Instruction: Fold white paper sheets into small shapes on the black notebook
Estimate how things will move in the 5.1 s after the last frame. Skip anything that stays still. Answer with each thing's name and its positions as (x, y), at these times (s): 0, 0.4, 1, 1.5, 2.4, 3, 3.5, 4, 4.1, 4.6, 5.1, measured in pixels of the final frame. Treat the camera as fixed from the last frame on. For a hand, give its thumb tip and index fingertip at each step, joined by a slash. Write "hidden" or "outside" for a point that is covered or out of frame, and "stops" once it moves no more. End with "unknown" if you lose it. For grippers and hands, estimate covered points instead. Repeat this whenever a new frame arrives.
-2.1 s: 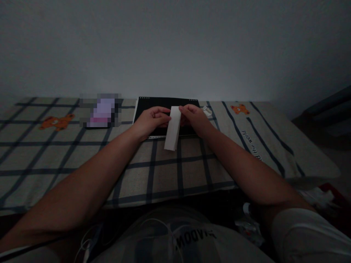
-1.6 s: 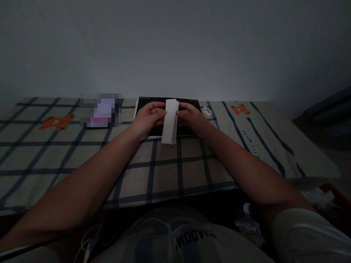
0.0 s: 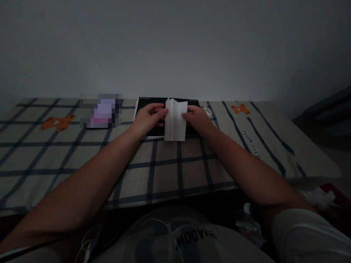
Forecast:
left hand: (168, 111)/(165, 107) (173, 117)/(170, 111) (159, 112)/(159, 105) (159, 117)/(155, 103) (165, 134)/(168, 121) (165, 135)/(169, 128) (161, 118)/(155, 124) (160, 117)/(160, 117) (163, 118)/(161, 120) (173, 125)/(166, 120) (170, 130)/(169, 115)
right hand: (182, 116)/(178, 112) (179, 115)/(176, 110) (186, 113)/(182, 108) (185, 118)/(184, 102) (177, 130)/(176, 126) (177, 135)/(173, 130) (179, 124)/(181, 129) (178, 125)/(178, 125) (178, 125)/(178, 126) (176, 126)/(178, 128) (178, 124)/(175, 126)

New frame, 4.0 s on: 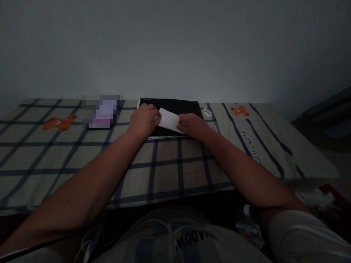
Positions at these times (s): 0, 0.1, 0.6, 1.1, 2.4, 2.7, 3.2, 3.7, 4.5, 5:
left hand: (161, 118)/(161, 118) (164, 119)/(162, 121) (173, 126)/(167, 121) (170, 131)/(169, 117) (170, 132)/(169, 116) (171, 132)/(169, 116) (170, 134)/(171, 118) (171, 134)/(171, 118) (170, 130)/(171, 115) (170, 128)/(170, 117)
right hand: (178, 126)/(178, 126) (179, 126)/(178, 127) (177, 127)/(178, 129) (178, 125)/(175, 127) (179, 127)/(171, 123) (179, 128)/(171, 124) (178, 128)/(170, 126) (178, 128)/(171, 126) (175, 128)/(169, 124) (178, 125)/(173, 120)

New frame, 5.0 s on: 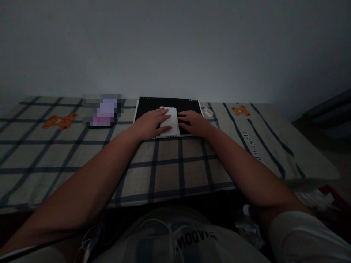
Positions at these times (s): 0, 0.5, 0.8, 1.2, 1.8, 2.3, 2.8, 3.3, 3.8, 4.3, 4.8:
right hand: (179, 124)/(173, 120) (178, 125)/(173, 120) (178, 125)/(173, 121) (178, 126)/(173, 122) (179, 126)/(173, 122) (179, 127)/(173, 123) (180, 129)/(177, 123) (178, 130)/(177, 123) (180, 134)/(177, 125) (179, 135)/(177, 126) (179, 134)/(176, 133)

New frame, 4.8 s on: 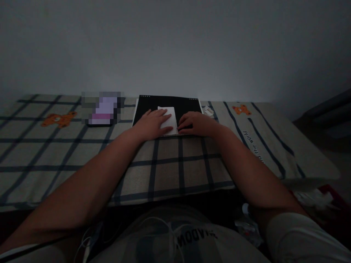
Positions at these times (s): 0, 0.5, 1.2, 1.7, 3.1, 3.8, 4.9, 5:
right hand: (179, 133)/(176, 132) (177, 129)/(175, 130) (177, 134)/(173, 134) (177, 127)/(175, 130) (172, 114)/(169, 115) (173, 113)/(169, 113) (170, 117)/(168, 111) (170, 119)/(168, 112)

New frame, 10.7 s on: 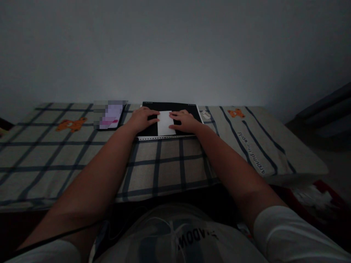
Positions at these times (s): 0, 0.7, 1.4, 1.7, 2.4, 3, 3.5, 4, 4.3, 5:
left hand: (158, 119)/(159, 114) (159, 114)/(159, 113) (160, 128)/(159, 113) (161, 135)/(159, 112) (165, 128)/(160, 112) (162, 122)/(164, 120) (166, 132)/(167, 122) (162, 120)/(163, 121) (159, 115)/(162, 115) (153, 115)/(155, 103)
right hand: (170, 127)/(167, 116) (170, 128)/(167, 116) (170, 128)/(168, 117) (170, 127)/(168, 116) (170, 128)/(169, 116) (175, 125)/(172, 122) (174, 126)/(171, 124) (178, 115)/(177, 116) (176, 119)/(174, 117) (171, 131)/(172, 129)

